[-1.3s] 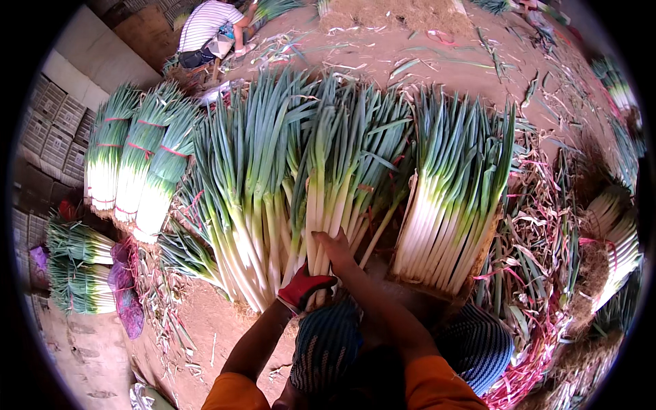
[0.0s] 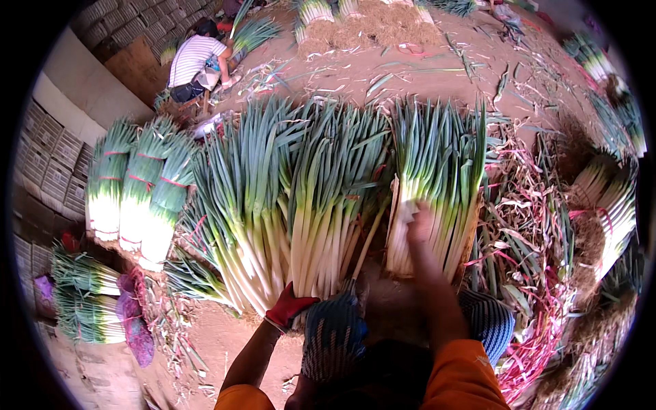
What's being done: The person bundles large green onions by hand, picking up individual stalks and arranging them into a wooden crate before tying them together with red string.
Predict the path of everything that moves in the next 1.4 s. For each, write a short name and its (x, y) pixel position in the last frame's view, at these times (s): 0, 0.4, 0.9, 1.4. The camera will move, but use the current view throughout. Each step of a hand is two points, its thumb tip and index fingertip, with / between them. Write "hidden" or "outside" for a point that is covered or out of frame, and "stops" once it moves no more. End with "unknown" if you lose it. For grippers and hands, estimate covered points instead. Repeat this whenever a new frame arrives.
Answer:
bunch of large green onions: (316, 213) (304, 222) (436, 148) (434, 199)
left hand: (315, 301)/(308, 281) (297, 349)/(290, 324) (396, 271)/(391, 245) (421, 272)/(419, 269)
right hand: (418, 200)/(416, 198) (321, 182)/(296, 184) (478, 77)/(454, 71) (442, 163)/(452, 164)

